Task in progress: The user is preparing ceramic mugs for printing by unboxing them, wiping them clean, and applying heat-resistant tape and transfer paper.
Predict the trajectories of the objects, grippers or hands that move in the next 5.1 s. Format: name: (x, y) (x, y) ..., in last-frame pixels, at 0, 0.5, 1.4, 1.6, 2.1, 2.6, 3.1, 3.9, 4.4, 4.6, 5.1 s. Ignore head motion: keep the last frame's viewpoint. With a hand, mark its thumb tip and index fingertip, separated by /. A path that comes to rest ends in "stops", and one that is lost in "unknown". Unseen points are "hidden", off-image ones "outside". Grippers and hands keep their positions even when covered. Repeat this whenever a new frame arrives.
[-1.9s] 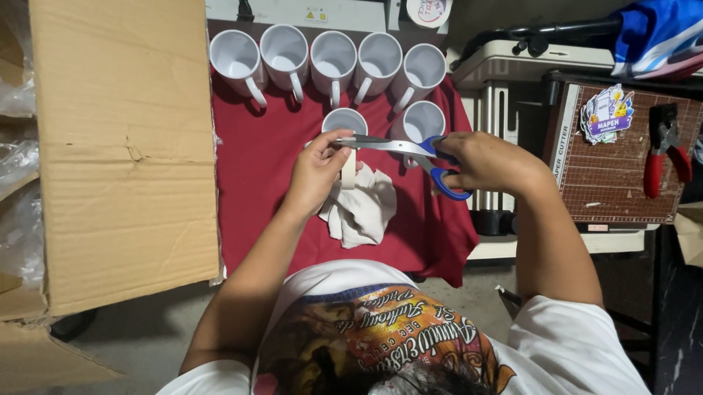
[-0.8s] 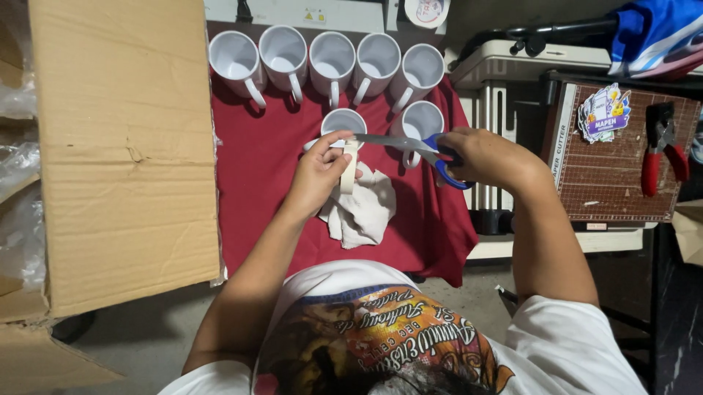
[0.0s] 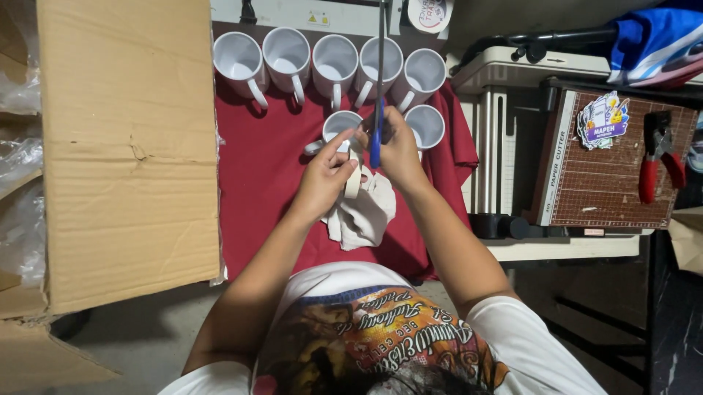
blue-handled scissors: (380, 93) (366, 75) (389, 96) (372, 124) (361, 113) (399, 151) (405, 147) (401, 143) stops
roll of masking tape: (353, 174) (339, 154) (322, 132) (324, 134) (338, 158) (339, 163) (341, 162) (342, 161) stops
left hand: (356, 164)/(350, 130) (342, 154)/(332, 127) (345, 153)/(324, 116) (347, 150)/(328, 116) (345, 152)/(345, 143) (331, 141)/(337, 135) (335, 141)/(340, 133) (335, 139)/(341, 135) (340, 140)/(347, 131) stops
right hand: (356, 134)/(368, 126) (364, 108)/(376, 99) (364, 133)/(376, 120) (354, 147)/(363, 133) (359, 146)/(368, 131) (420, 184)/(423, 148) (435, 176)/(431, 144) (432, 173)/(425, 135) (432, 167)/(430, 142) stops

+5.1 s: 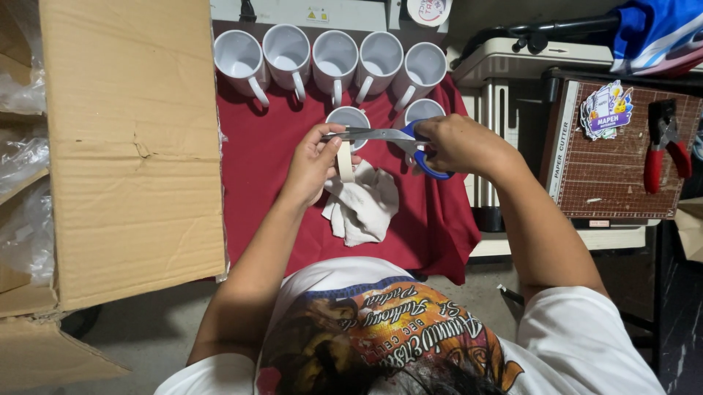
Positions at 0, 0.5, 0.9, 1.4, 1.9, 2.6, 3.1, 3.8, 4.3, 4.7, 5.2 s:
blue-handled scissors: (398, 136) (404, 133) (550, 119) (577, 150) (577, 143) (572, 146) stops
roll of masking tape: (345, 161) (349, 162) (364, 154) (487, 152) (497, 152) stops
white ceramic mug: (347, 122) (347, 122) (347, 122) (347, 122) (347, 122) (347, 122) (333, 128) (346, 132) stops
oval transfer paper sheet: hidden hidden hidden hidden hidden hidden hidden hidden outside outside (405, 5)
left hand: (338, 138)/(344, 130) (345, 146)/(349, 131) (374, 158)/(378, 137) (497, 191)/(515, 187) (508, 187)/(522, 183) (384, 162)/(393, 137) (324, 139)/(311, 118) (323, 134)/(320, 119) (384, 76)/(385, 66) (408, 24)/(406, 15) (370, 23)/(359, 9)
right hand: (431, 162)/(426, 140) (438, 166)/(431, 130) (546, 155)/(565, 136) (576, 176)/(601, 162) (586, 171)/(606, 156) (403, 141)/(402, 139) (359, 113)/(365, 114) (371, 96)/(386, 86) (409, 17)/outside (419, 10)/outside (450, 24)/(449, 12)

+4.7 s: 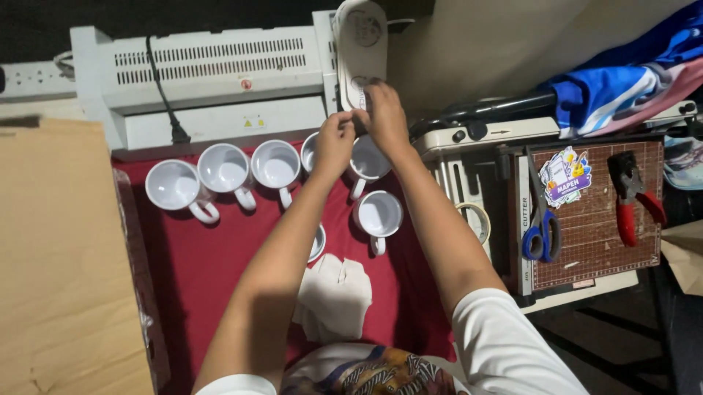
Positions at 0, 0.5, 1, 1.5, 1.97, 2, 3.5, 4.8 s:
white ceramic mug: (316, 241) (316, 241) (316, 241) (316, 241) (299, 246) (300, 247) (299, 278) (346, 327)
oval transfer paper sheet: (362, 93) (338, 121) (310, 232) (346, 251) (360, 288) (357, 291) (308, 307) (325, 302)
left hand: (350, 124)/(348, 115) (309, 139)/(298, 124) (293, 224)/(284, 212) (280, 265)/(265, 248) (279, 255)/(283, 254) (281, 257)/(282, 258) (289, 302)/(277, 292) (295, 370)/(280, 378)
right hand: (358, 111)/(367, 89) (382, 136)/(380, 125) (340, 236)/(346, 212) (362, 236)/(360, 230) (360, 272)/(358, 263) (356, 273)/(354, 264) (305, 321)/(331, 279) (358, 340)/(347, 287)

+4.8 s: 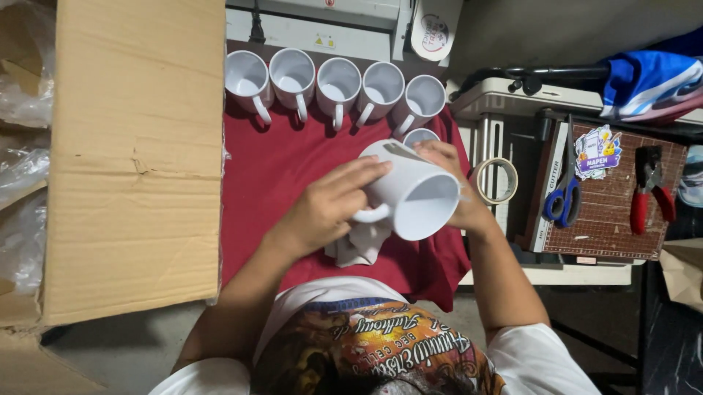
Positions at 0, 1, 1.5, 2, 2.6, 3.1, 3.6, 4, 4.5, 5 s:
white ceramic mug: (409, 191) (387, 169) (376, 159) (376, 144) (379, 148) (382, 152) (403, 169) (418, 189) (384, 160) (373, 151)
oval transfer paper sheet: (402, 157) (388, 185) (383, 173) (387, 164) (394, 164) (396, 166) (375, 140) (396, 167) (392, 170) (377, 161)
left hand: (365, 208)/(354, 207) (358, 179)/(358, 158) (353, 169)/(347, 161) (362, 167)/(354, 148) (367, 172)/(354, 158) (371, 176)/(359, 155) (388, 209)/(365, 178) (407, 231)/(378, 195) (370, 186)/(346, 144) (368, 176)/(347, 141)
right hand: (406, 217)/(420, 153) (401, 192)/(386, 145) (394, 179)/(396, 132) (362, 187)/(414, 120) (381, 183)/(407, 122) (383, 186)/(395, 131) (408, 223)/(401, 167) (422, 226)/(416, 154) (397, 175)/(383, 143) (376, 170)/(378, 138)

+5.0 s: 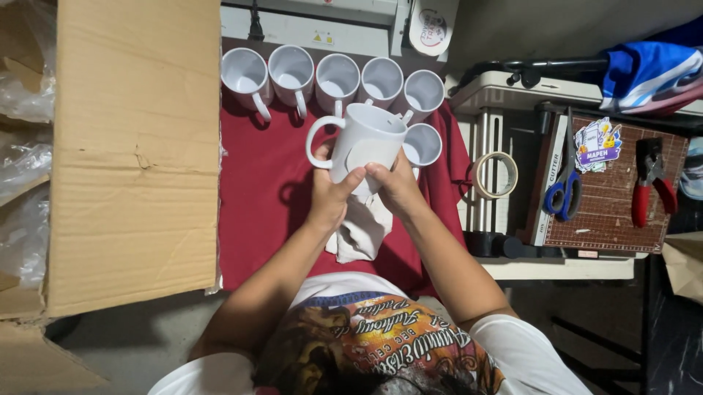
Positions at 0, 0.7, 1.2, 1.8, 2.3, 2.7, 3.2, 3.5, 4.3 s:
oval transfer paper sheet: (371, 157) (382, 148) (376, 150) (356, 147) (365, 152) (367, 152) (367, 155) (383, 156) (359, 166)
left hand: (362, 171)/(342, 138) (369, 171)/(334, 121) (360, 170)/(328, 128) (329, 151)/(342, 128) (342, 158)/(341, 134) (344, 162)/(340, 133) (350, 163)/(340, 134) (361, 172)/(338, 132) (339, 171)/(329, 134)
right hand: (371, 166)/(373, 134) (384, 151)/(372, 128) (380, 159)/(371, 135) (399, 154)/(428, 119) (377, 169)/(384, 130) (372, 168)/(384, 134) (381, 165)/(377, 135) (381, 160)/(380, 136) (428, 150)/(399, 147)

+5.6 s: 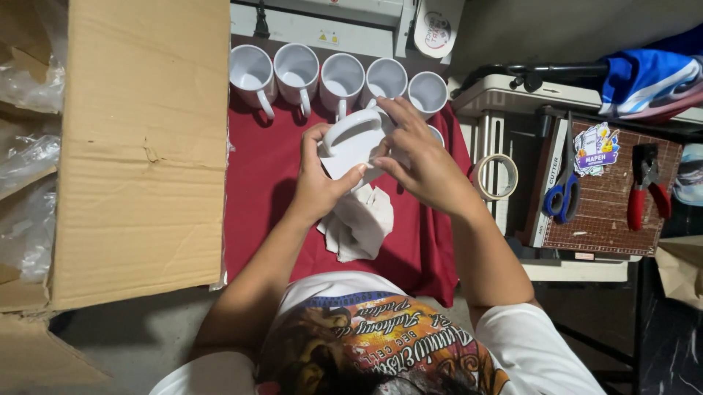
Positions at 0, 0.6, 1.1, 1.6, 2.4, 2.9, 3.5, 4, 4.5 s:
white ceramic mug: (356, 144) (354, 149) (354, 148) (356, 152) (372, 148) (389, 128) (349, 145) (397, 196) (397, 203)
oval transfer paper sheet: (370, 165) (372, 171) (372, 167) (373, 167) (364, 170) (384, 152) (350, 154) (393, 214) (392, 218)
left hand: (362, 168)/(332, 130) (364, 171)/(336, 130) (363, 169)/(334, 130) (362, 171)/(337, 135) (322, 161)/(351, 133) (368, 166)/(337, 134) (358, 159)/(345, 134) (377, 208)/(395, 166) (377, 217)/(395, 170)
right hand: (376, 165)/(389, 154) (371, 159)/(382, 147) (369, 155)/(377, 141) (369, 144)/(378, 123) (361, 183)/(378, 143) (366, 158)/(403, 119) (370, 174)/(383, 135) (396, 143)/(383, 132) (382, 159)/(375, 156)

